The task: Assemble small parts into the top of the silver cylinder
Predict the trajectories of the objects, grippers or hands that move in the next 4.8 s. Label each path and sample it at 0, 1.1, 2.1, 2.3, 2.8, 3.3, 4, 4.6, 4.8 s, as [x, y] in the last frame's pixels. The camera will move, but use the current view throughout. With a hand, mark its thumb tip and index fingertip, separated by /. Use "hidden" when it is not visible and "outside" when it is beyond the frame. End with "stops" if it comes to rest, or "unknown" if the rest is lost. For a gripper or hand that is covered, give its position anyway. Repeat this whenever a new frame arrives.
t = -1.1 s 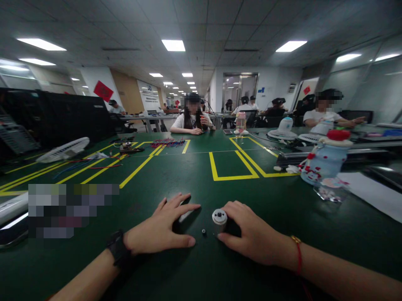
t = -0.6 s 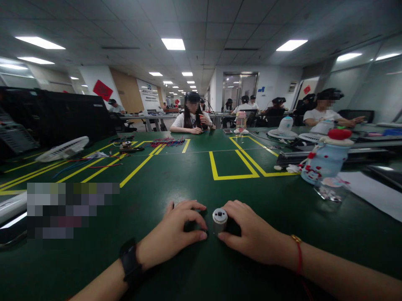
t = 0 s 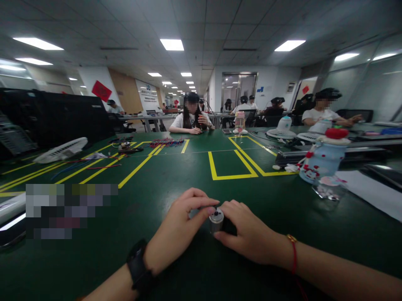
small metal nut: [215, 208] [216, 212] [207, 208] [203, 214] [203, 230] [201, 231] [201, 231] [214, 208] [215, 212]
left hand: [212, 208]/[221, 204] [192, 206]/[195, 205] [206, 208]/[209, 209] [202, 213]/[205, 216] [203, 229]/[206, 230] [194, 207]/[198, 211] [200, 237]/[203, 226] [213, 206]/[217, 204] [215, 212]/[220, 212]

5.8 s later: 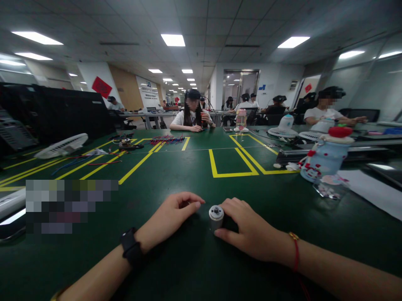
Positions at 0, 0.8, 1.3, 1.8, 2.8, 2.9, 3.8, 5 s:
small metal nut: [216, 210] [210, 202] [205, 225] [203, 227] [210, 204] [214, 205] [215, 210] [207, 205]
left hand: [202, 203]/[205, 204] [210, 203]/[213, 203] [204, 226]/[208, 226] [196, 206]/[198, 214] [209, 206]/[212, 204] [212, 206]/[216, 203] [196, 202]/[198, 207] [206, 206]/[209, 206]

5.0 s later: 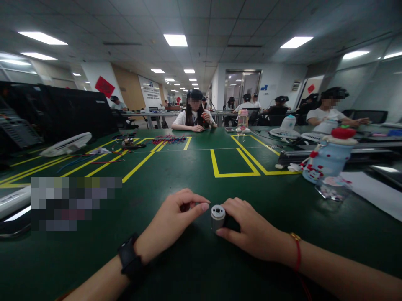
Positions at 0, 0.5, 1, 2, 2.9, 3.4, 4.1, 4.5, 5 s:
small metal nut: [209, 204] [207, 222] [205, 225] [206, 223] [217, 208] [216, 209] [218, 209] [207, 206] [208, 226]
left hand: [208, 205]/[211, 205] [205, 221]/[211, 219] [175, 198]/[187, 197] [205, 225]/[208, 223] [214, 208]/[220, 211] [199, 207]/[204, 210] [217, 208]/[220, 208] [206, 206]/[209, 207] [208, 226]/[211, 223]

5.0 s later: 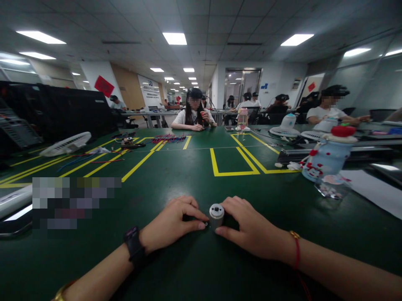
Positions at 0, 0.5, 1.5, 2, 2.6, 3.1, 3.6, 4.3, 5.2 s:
small metal nut: [207, 224] [206, 224] [217, 202] [216, 208] [217, 208] [217, 207] [209, 206] hidden [206, 225]
left hand: [206, 225]/[210, 221] [200, 220]/[202, 215] [213, 204]/[220, 200] [213, 209]/[223, 206] [201, 207]/[206, 211] [214, 206]/[219, 205] [208, 207]/[212, 208] [204, 229]/[212, 221] [205, 227]/[206, 224]

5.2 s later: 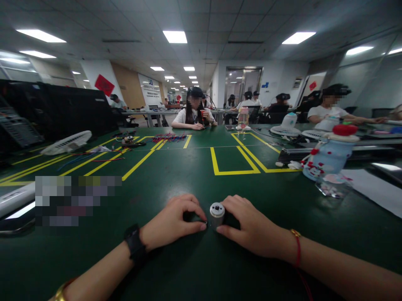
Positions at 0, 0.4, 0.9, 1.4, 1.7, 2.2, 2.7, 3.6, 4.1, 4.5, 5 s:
small metal nut: [207, 223] [209, 199] [217, 206] [217, 206] [217, 206] [217, 206] [217, 203] [205, 223] [205, 223] [205, 223] [208, 207]
left hand: [206, 226]/[206, 223] [208, 200]/[212, 198] [213, 206]/[221, 206] [201, 203]/[207, 206] [199, 206]/[205, 209] [209, 209]/[213, 204] [215, 202]/[219, 203] [206, 221]/[211, 218] [197, 199]/[204, 198] [201, 217]/[207, 210] [208, 210]/[210, 209]

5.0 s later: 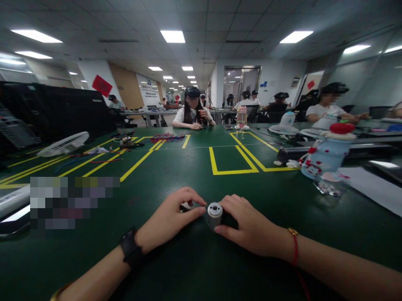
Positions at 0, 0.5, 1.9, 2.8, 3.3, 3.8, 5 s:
small metal nut: [205, 207] [215, 204] [214, 206] [212, 200] [206, 222] [203, 223] [212, 200]
left hand: [206, 209]/[208, 209] [212, 206]/[221, 203] [202, 206]/[207, 204] [211, 201]/[213, 202] [206, 224]/[208, 224] [198, 213]/[206, 215] [209, 202]/[215, 199]

